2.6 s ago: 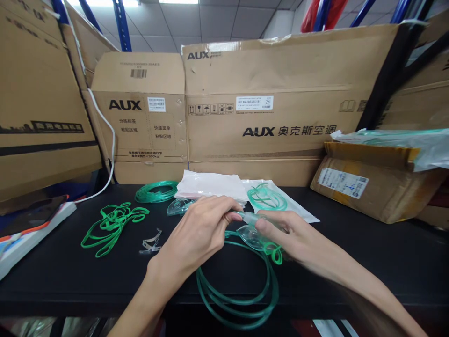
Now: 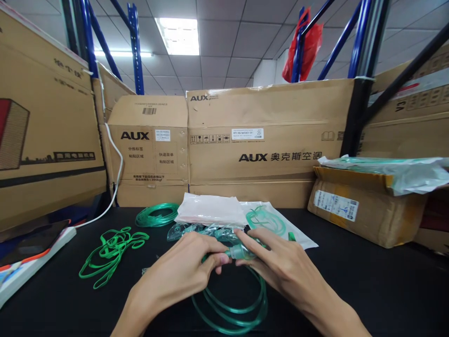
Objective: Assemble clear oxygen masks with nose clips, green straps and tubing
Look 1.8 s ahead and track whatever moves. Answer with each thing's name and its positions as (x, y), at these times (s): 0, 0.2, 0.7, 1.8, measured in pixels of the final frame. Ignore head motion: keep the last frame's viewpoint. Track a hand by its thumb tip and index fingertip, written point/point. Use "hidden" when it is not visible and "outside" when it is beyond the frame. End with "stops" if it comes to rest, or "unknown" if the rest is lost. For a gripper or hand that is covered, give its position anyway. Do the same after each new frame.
clear oxygen mask with green strap: (246, 251) (246, 250) (247, 249) (255, 262)
left hand: (223, 253)/(230, 268) (223, 252)/(229, 270) (220, 250)/(231, 258) (236, 268)/(240, 272)
right hand: (242, 255)/(235, 231) (243, 256)/(236, 231) (239, 258)/(234, 238) (245, 274)/(241, 252)

